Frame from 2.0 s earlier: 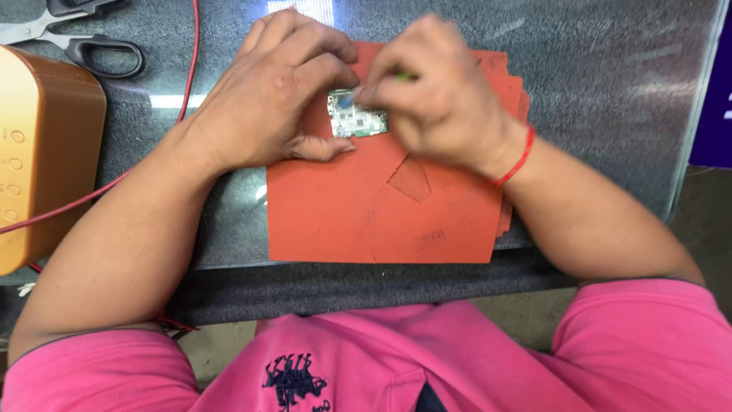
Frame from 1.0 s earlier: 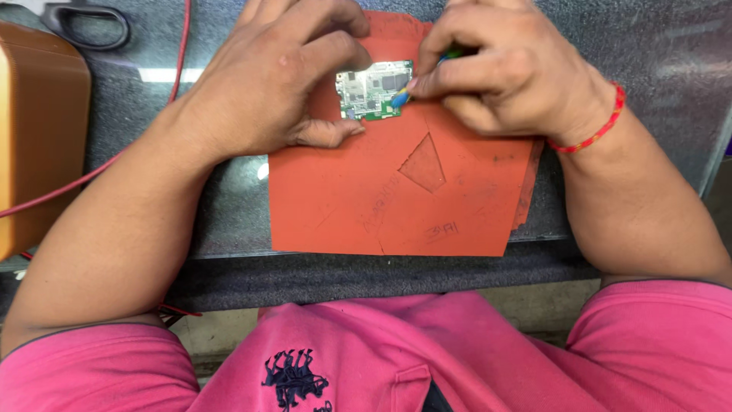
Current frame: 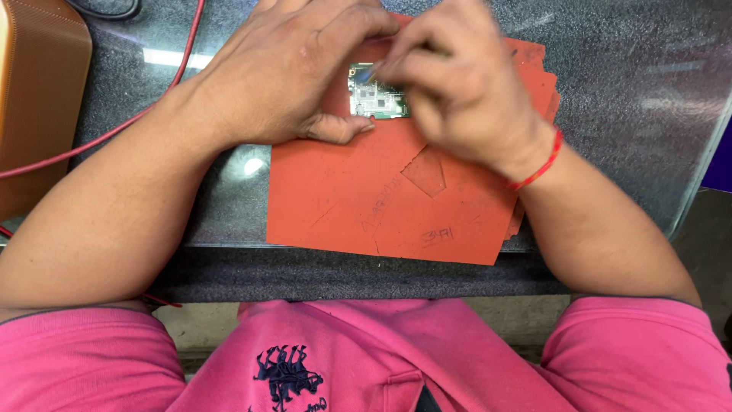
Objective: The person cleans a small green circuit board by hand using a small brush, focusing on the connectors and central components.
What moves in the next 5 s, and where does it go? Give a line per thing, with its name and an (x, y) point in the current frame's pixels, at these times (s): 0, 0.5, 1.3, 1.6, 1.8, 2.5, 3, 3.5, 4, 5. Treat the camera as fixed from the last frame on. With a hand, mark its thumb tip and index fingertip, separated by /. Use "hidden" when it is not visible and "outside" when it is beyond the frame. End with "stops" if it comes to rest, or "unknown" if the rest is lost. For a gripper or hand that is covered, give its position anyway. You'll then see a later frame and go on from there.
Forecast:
small green circuit board: (380, 94) (379, 88) (377, 86) (381, 84) (377, 85) (368, 83) (374, 83) (374, 83) (382, 86) (392, 99)
small blue-tipped brush: (381, 72) (397, 78) (381, 62) (385, 53) (383, 55) (375, 89) (385, 81) (402, 80) (420, 75) (429, 73)
left hand: (361, 132)/(389, 32) (356, 134)/(379, 49) (363, 126)/(379, 40) (361, 122)/(376, 30) (360, 125)/(372, 20) (354, 126)/(364, 46) (359, 120)/(367, 47) (353, 117)/(367, 50) (356, 124)/(364, 58) (367, 145)/(362, 81)
right hand: (413, 88)/(386, 91) (430, 83)/(410, 82) (434, 67)/(414, 67) (422, 61)/(395, 64) (418, 72)/(390, 77) (407, 80)/(387, 87) (428, 73)/(407, 76) (443, 80)/(424, 82) (456, 77)/(440, 81) (452, 89)/(437, 91)

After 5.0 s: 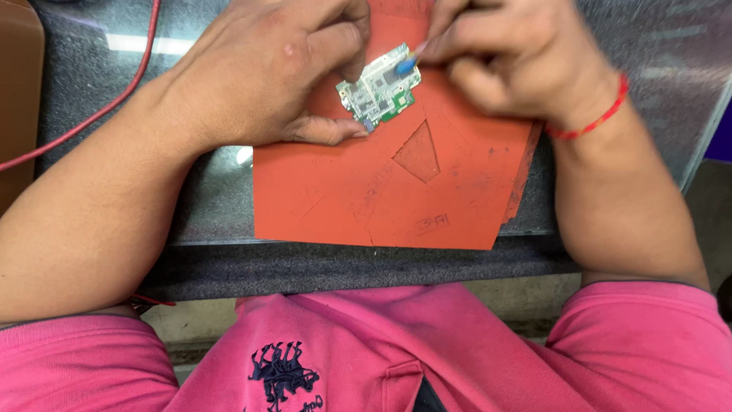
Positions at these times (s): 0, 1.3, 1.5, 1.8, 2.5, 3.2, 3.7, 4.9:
small green circuit board: (380, 88) (378, 94) (374, 96) (373, 93) (369, 80) (366, 75) (365, 80) (362, 69)
small blue-tipped brush: (420, 57) (395, 75) (390, 86) (392, 78) (414, 63) (399, 88) (419, 69) (366, 53)
left hand: (354, 139)/(346, 69) (366, 150)/(356, 58) (366, 149)/(356, 61) (362, 148)/(357, 62) (353, 116)/(365, 48) (353, 120)/(335, 36) (350, 120)/(334, 35) (352, 115)/outside
right hand: (445, 75)/(429, 77) (448, 65)/(426, 66) (440, 76)/(421, 77) (434, 69)/(419, 71) (447, 76)/(432, 78) (453, 71)/(437, 75) (474, 48)/(455, 55) (407, 81)/(387, 87)

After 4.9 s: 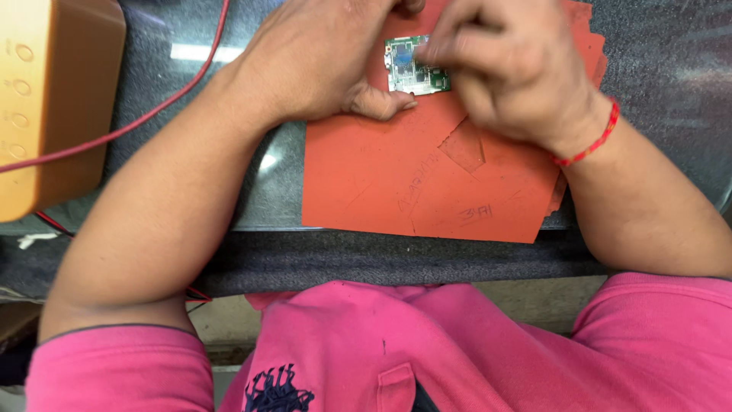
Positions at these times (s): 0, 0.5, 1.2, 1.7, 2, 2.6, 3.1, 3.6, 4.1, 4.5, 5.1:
small green circuit board: (416, 68) (424, 70) (419, 64) (414, 69) (409, 91) (398, 108) (399, 109) (394, 110) (397, 108) (397, 110) (404, 103)
small blue-tipped brush: (421, 54) (438, 35) (422, 64) (431, 53) (439, 48) (407, 79) (413, 88) (395, 102) (409, 111) (408, 115) (432, 119)
left hand: (403, 110)/(404, 7) (406, 109)/(405, 20) (403, 93)/outside (396, 124)/(380, 32) (408, 125)/(380, 70) (403, 181)/(392, 146) (406, 184)/(390, 151) (401, 181)/(394, 147) stops
right hand: (456, 79)/(438, 84) (468, 55)/(429, 52) (450, 58)/(425, 68) (460, 63)/(438, 75) (465, 54)/(440, 56) (434, 96)/(406, 102) (430, 85)/(408, 90) (434, 98)/(415, 105) (426, 100)/(410, 107) (432, 112)/(414, 114) (458, 108)/(437, 116)

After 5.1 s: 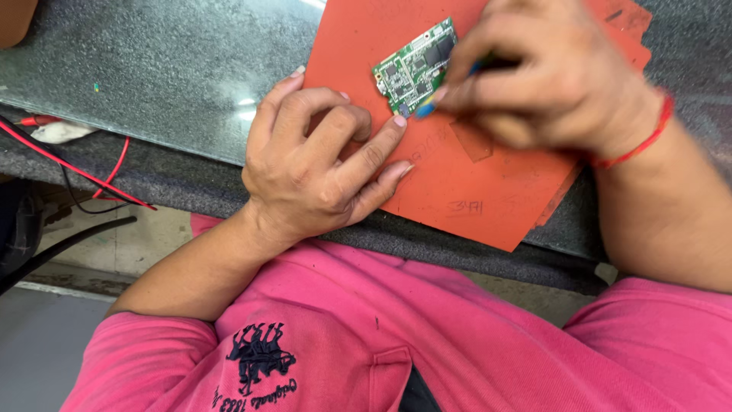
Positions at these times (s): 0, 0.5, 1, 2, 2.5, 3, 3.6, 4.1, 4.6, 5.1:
small green circuit board: (416, 69) (411, 71) (399, 78) (396, 74) (394, 70) (394, 71) (397, 60) (399, 62) (395, 69) (401, 68)
small blue-tipped brush: (444, 95) (424, 102) (399, 76) (410, 43) (413, 50) (407, 43) (415, 74) (442, 46) (407, 40) (445, 30)
left hand: (392, 159)/(395, 119) (397, 160)/(397, 120) (395, 162)/(394, 124) (389, 125)/(370, 40) (388, 127)/(365, 33) (383, 126)/(359, 49) (384, 122)/(366, 47) (385, 120)/(367, 47) (383, 122)/(358, 39) (383, 129)/(359, 57)
right hand: (477, 88)/(451, 92) (467, 90)/(444, 95) (435, 66)/(416, 71) (433, 73)/(409, 70) (438, 70)/(413, 68) (434, 78)/(410, 72) (433, 62)/(419, 67) (459, 47)/(455, 48) (444, 75)/(412, 69) (454, 52)/(427, 59)

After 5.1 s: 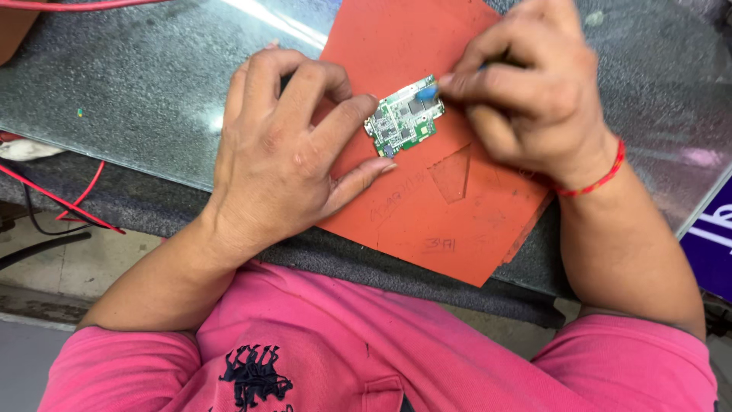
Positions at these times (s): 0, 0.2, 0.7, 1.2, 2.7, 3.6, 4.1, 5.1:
small green circuit board: (404, 117) (400, 112) (394, 111) (397, 113) (414, 103) (408, 107) (403, 109) (406, 101)
small blue-tipped brush: (443, 87) (429, 98) (396, 109) (400, 99) (460, 95) (430, 112) (410, 104) (459, 63)
right hand: (449, 105)/(427, 110) (449, 105)/(425, 110) (434, 105)/(412, 107) (451, 94)/(429, 96) (487, 125)/(464, 119) (468, 104)/(449, 109) (450, 110)/(434, 104) (479, 78)/(454, 82)

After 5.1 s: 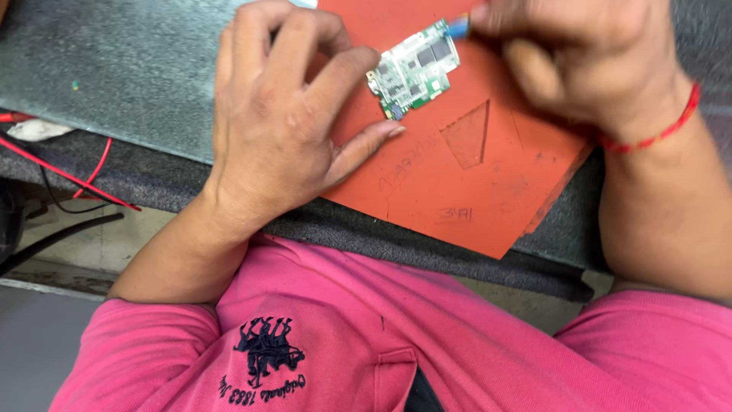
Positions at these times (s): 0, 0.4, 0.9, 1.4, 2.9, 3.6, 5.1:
small green circuit board: (413, 71) (413, 74) (411, 74) (406, 74) (409, 62) (415, 62) (396, 38)
small blue-tipped brush: (471, 22) (437, 71) (450, 45) (431, 50) (410, 95) (429, 57) outside
left hand: (388, 132)/(365, 66) (384, 132)/(367, 70) (387, 129)/(364, 62) (384, 130)/(367, 61) (393, 119)/(371, 56) (399, 117)/(370, 51) (354, 46)/outside
right hand: (496, 37)/(467, 45) (471, 63)/(457, 68) (476, 62)/(461, 63) (457, 78)/(426, 75) (460, 98)/(430, 94) (447, 60)/(426, 60) (492, 2)/outside

